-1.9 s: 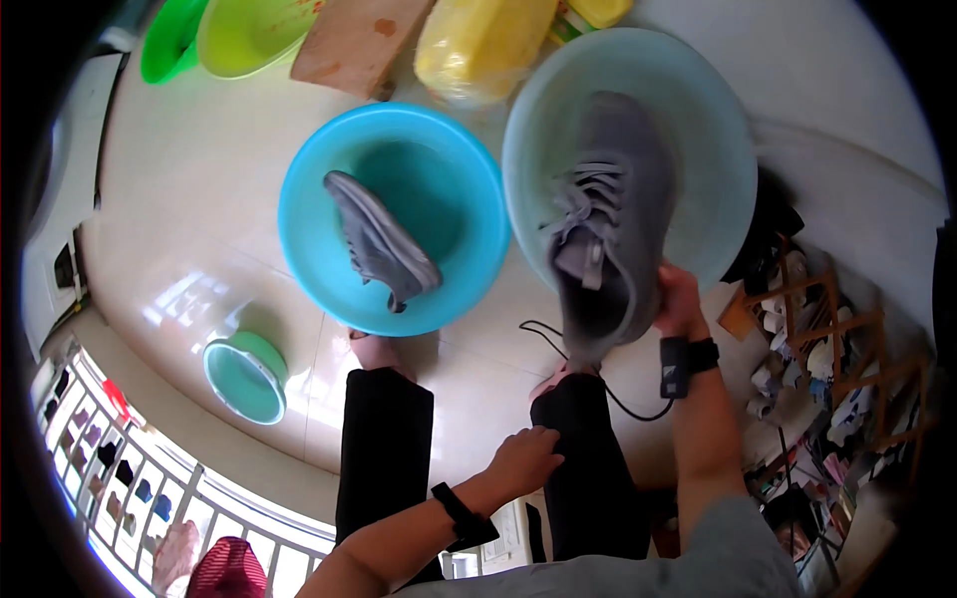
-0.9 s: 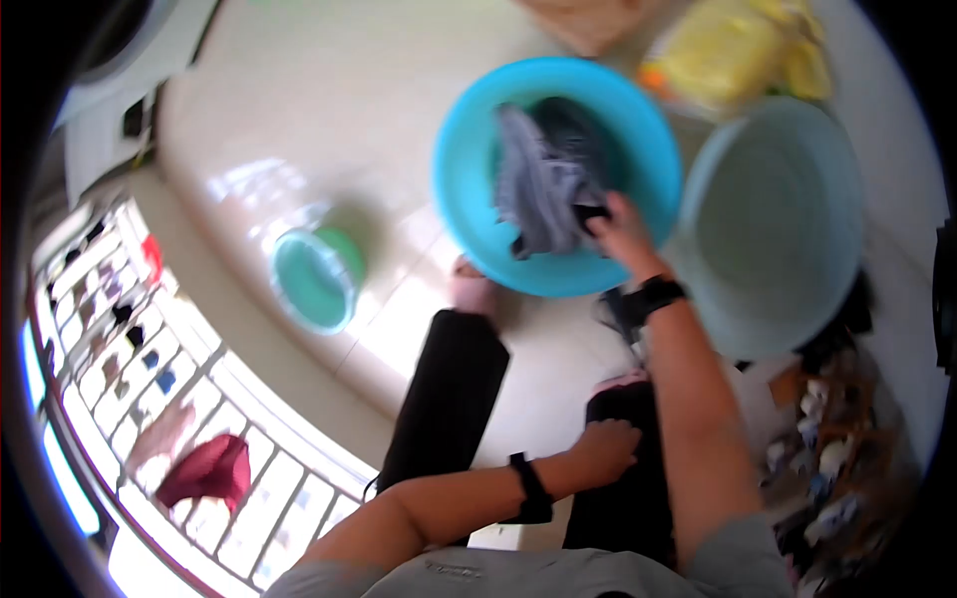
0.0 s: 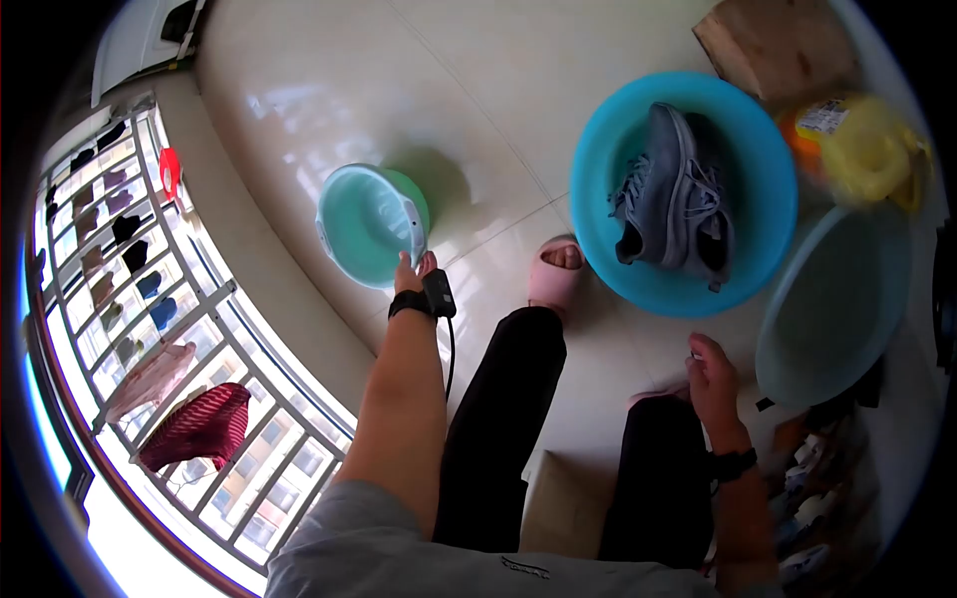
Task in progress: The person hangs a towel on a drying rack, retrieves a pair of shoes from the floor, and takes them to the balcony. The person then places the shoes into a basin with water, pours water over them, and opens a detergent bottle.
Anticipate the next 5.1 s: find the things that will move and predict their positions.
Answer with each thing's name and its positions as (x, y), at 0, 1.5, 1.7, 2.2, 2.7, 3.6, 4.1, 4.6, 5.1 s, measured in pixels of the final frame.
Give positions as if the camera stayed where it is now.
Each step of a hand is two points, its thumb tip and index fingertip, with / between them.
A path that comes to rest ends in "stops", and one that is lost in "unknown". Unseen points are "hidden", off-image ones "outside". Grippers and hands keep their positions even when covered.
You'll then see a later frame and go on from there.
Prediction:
small light blue basin with gray handles: (369, 226) (421, 234) (407, 255) (770, 391) (864, 359) (850, 339) (895, 372) (881, 366) (840, 313)
small mint green basin with gray handles: (413, 200) hidden (479, 277) stops
left hand: (397, 247)/(413, 248) (388, 289)/(384, 287) (361, 313)/(362, 305) (685, 466)/(679, 402) (536, 524)/(548, 499) (532, 512)/(547, 496) (523, 510)/(536, 493) (523, 510)/(534, 493) (535, 511)/(545, 496)
right hand: (691, 355)/(693, 336) (672, 401)/(678, 384) (655, 416)/(666, 390) (744, 457)/(748, 433) (832, 382)/(856, 393) (820, 402)/(831, 382) (850, 422)/(891, 418) (846, 407)/(861, 412) (816, 351)/(812, 346)

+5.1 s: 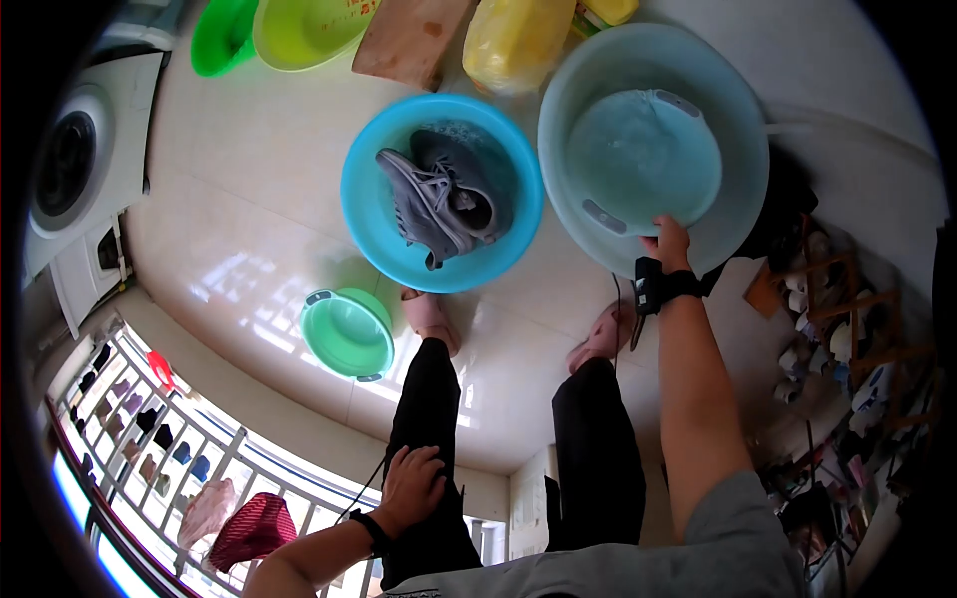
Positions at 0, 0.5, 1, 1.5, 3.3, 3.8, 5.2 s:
small light blue basin with gray handles: (644, 161) (629, 174) (493, 180) (568, 137) (592, 140) (535, 286) (252, 193)
large yellow detergent bottle: (517, 42) (517, 42) (517, 42) (517, 42) (517, 42) (517, 42) (465, 9)
left hand: (441, 478)/(442, 462) (438, 478)/(437, 463) (427, 477)/(426, 463) (423, 477)/(423, 461) (432, 476)/(431, 463) (409, 445)/(402, 419) (424, 385)/(424, 372)
right hand: (661, 211)/(665, 209) (668, 252)/(671, 237) (577, 250)/(609, 190) (637, 242)/(688, 207) (663, 240)/(720, 202) (611, 355)/(613, 335) outside

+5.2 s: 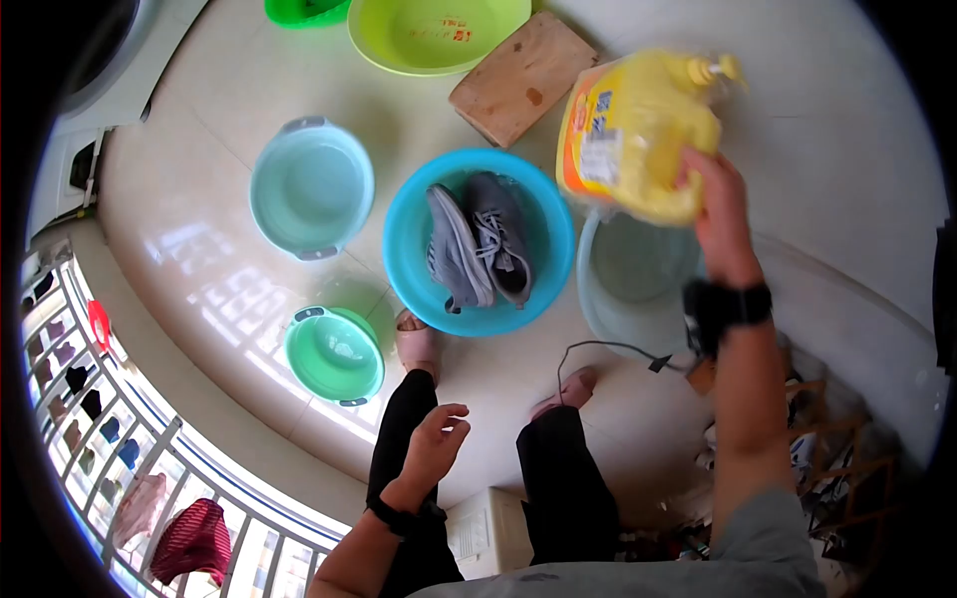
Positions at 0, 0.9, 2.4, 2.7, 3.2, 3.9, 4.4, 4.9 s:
large yellow detergent bottle: (637, 138) (686, 551) (653, 553) (634, 532) (571, 421) (559, 407) (564, 410) (572, 401)
yellow pump cap with tube: (709, 70) (672, 580) (619, 563) (550, 556) (204, 486) (164, 447) (168, 436) (166, 433)
left hand: (463, 420)/(462, 408) (635, 566)/(689, 532) (603, 539)/(620, 509) (588, 524)/(559, 495) (242, 428)/(264, 409) (194, 417)/(211, 407) stops
right hand: (688, 147)/(686, 156) (700, 591)/(717, 555) (668, 589)/(686, 545) (646, 565)/(664, 519) (579, 404)/(590, 368) (548, 335)/(560, 341) (540, 321)/(558, 323) (547, 299)/(568, 293)

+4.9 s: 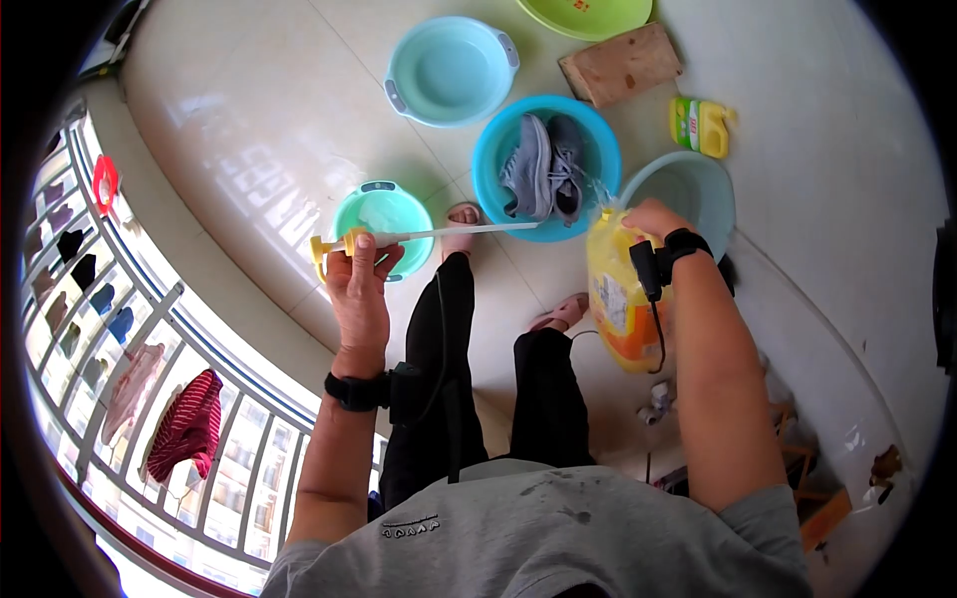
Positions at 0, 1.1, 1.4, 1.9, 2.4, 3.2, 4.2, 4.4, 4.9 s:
large yellow detergent bottle: (625, 290) (588, 280) (614, 279) (625, 312) (624, 311) (631, 306) (786, 286) (789, 279) (789, 275)
yellow pump cap with tube: (345, 245) (316, 256) (316, 257) (331, 249) (338, 250) (337, 252) (321, 270) stops
left hand: (360, 233)/(371, 231) (328, 243)/(341, 241) (326, 245)/(340, 243) (344, 238)/(358, 232) (349, 239)/(364, 234) (347, 240)/(363, 238) (330, 257)/(345, 255) stops
right hand: (627, 220)/(635, 222) (574, 207)/(580, 216) (605, 209)/(617, 206) (614, 245)/(625, 240) (614, 241)/(619, 242) (618, 234)/(627, 227) (659, 213)/(664, 209) (658, 218)/(663, 214) (650, 221)/(655, 215)

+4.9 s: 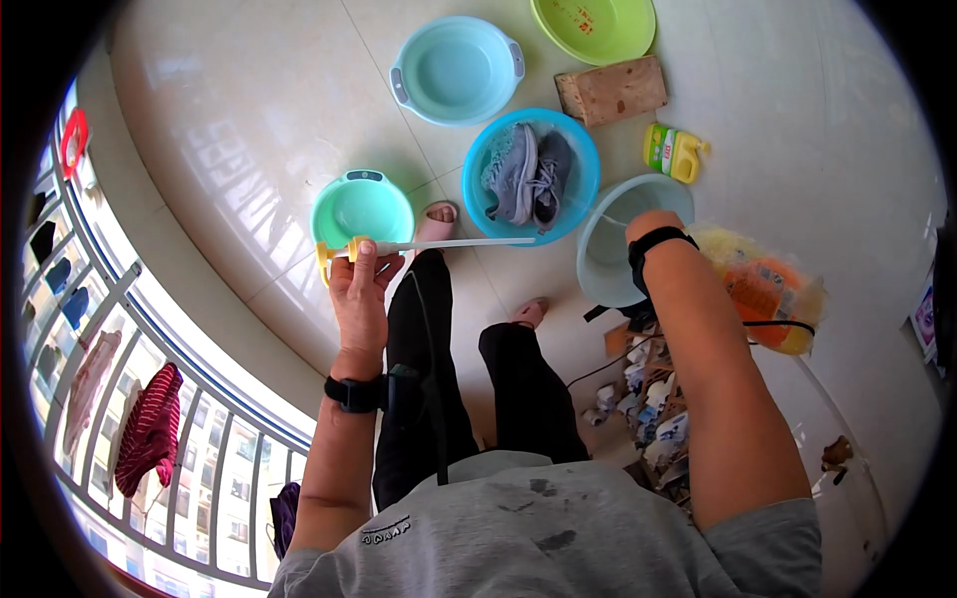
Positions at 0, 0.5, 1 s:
large yellow detergent bottle: (755, 290) (749, 276) (639, 266)

